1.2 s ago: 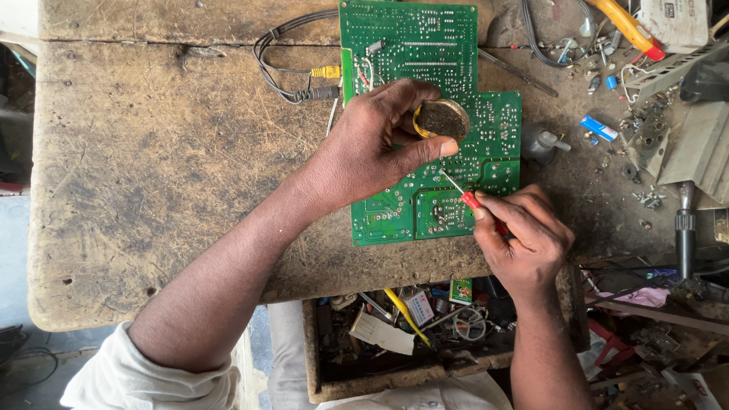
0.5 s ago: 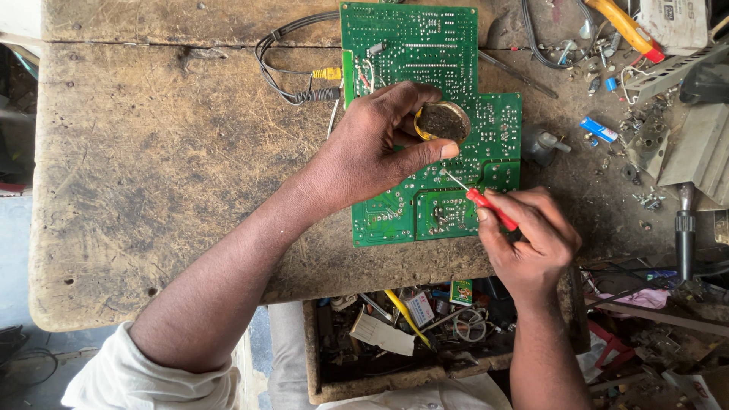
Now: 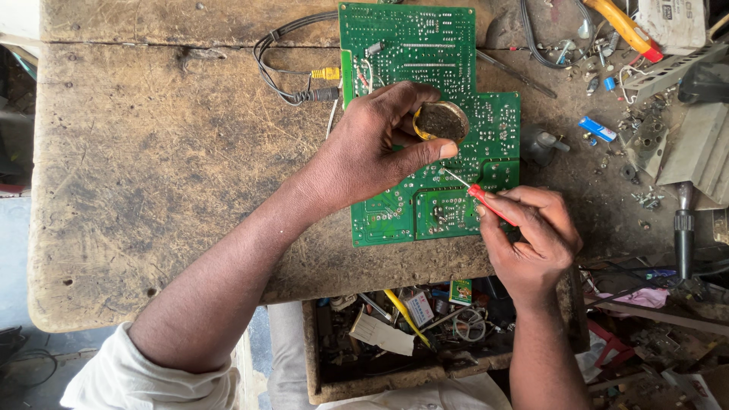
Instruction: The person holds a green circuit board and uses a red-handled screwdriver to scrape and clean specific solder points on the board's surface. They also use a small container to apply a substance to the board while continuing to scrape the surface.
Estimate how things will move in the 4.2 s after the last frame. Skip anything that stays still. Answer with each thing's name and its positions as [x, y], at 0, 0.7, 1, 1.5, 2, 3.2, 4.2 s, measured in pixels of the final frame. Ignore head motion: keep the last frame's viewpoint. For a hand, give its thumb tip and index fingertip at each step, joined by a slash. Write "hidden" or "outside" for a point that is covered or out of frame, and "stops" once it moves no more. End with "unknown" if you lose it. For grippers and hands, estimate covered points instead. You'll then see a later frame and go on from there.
right hand: [487, 205]/[492, 193] [482, 210]/[477, 204] [482, 211]/[477, 208] [475, 216]/[476, 219] [479, 216]/[479, 218] [487, 204]/[490, 195] [486, 201]/[487, 196]

